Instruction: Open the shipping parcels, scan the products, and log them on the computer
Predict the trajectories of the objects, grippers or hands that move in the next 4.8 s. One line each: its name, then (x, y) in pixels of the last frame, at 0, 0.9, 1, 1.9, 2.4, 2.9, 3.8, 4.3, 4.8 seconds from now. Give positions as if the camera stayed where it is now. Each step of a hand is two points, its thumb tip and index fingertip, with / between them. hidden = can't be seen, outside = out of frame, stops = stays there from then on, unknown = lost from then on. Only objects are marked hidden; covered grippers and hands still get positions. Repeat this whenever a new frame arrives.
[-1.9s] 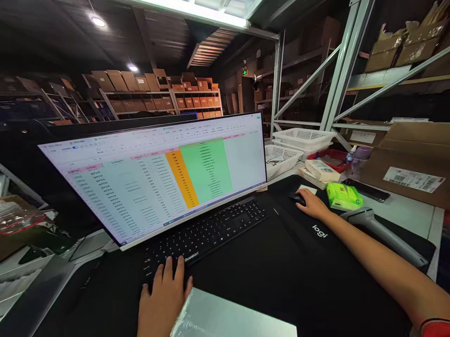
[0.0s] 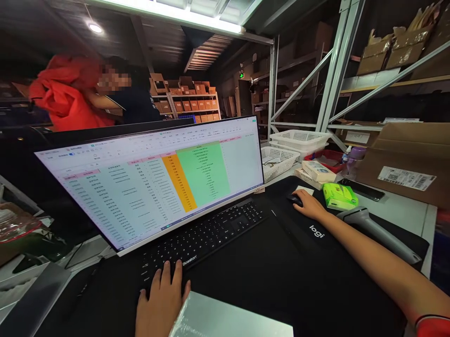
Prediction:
left hand: (180, 283)/(177, 263) (179, 281)/(178, 262) (179, 282)/(178, 263) (180, 281)/(175, 261) (181, 279)/(166, 262) (180, 278)/(171, 264) stops

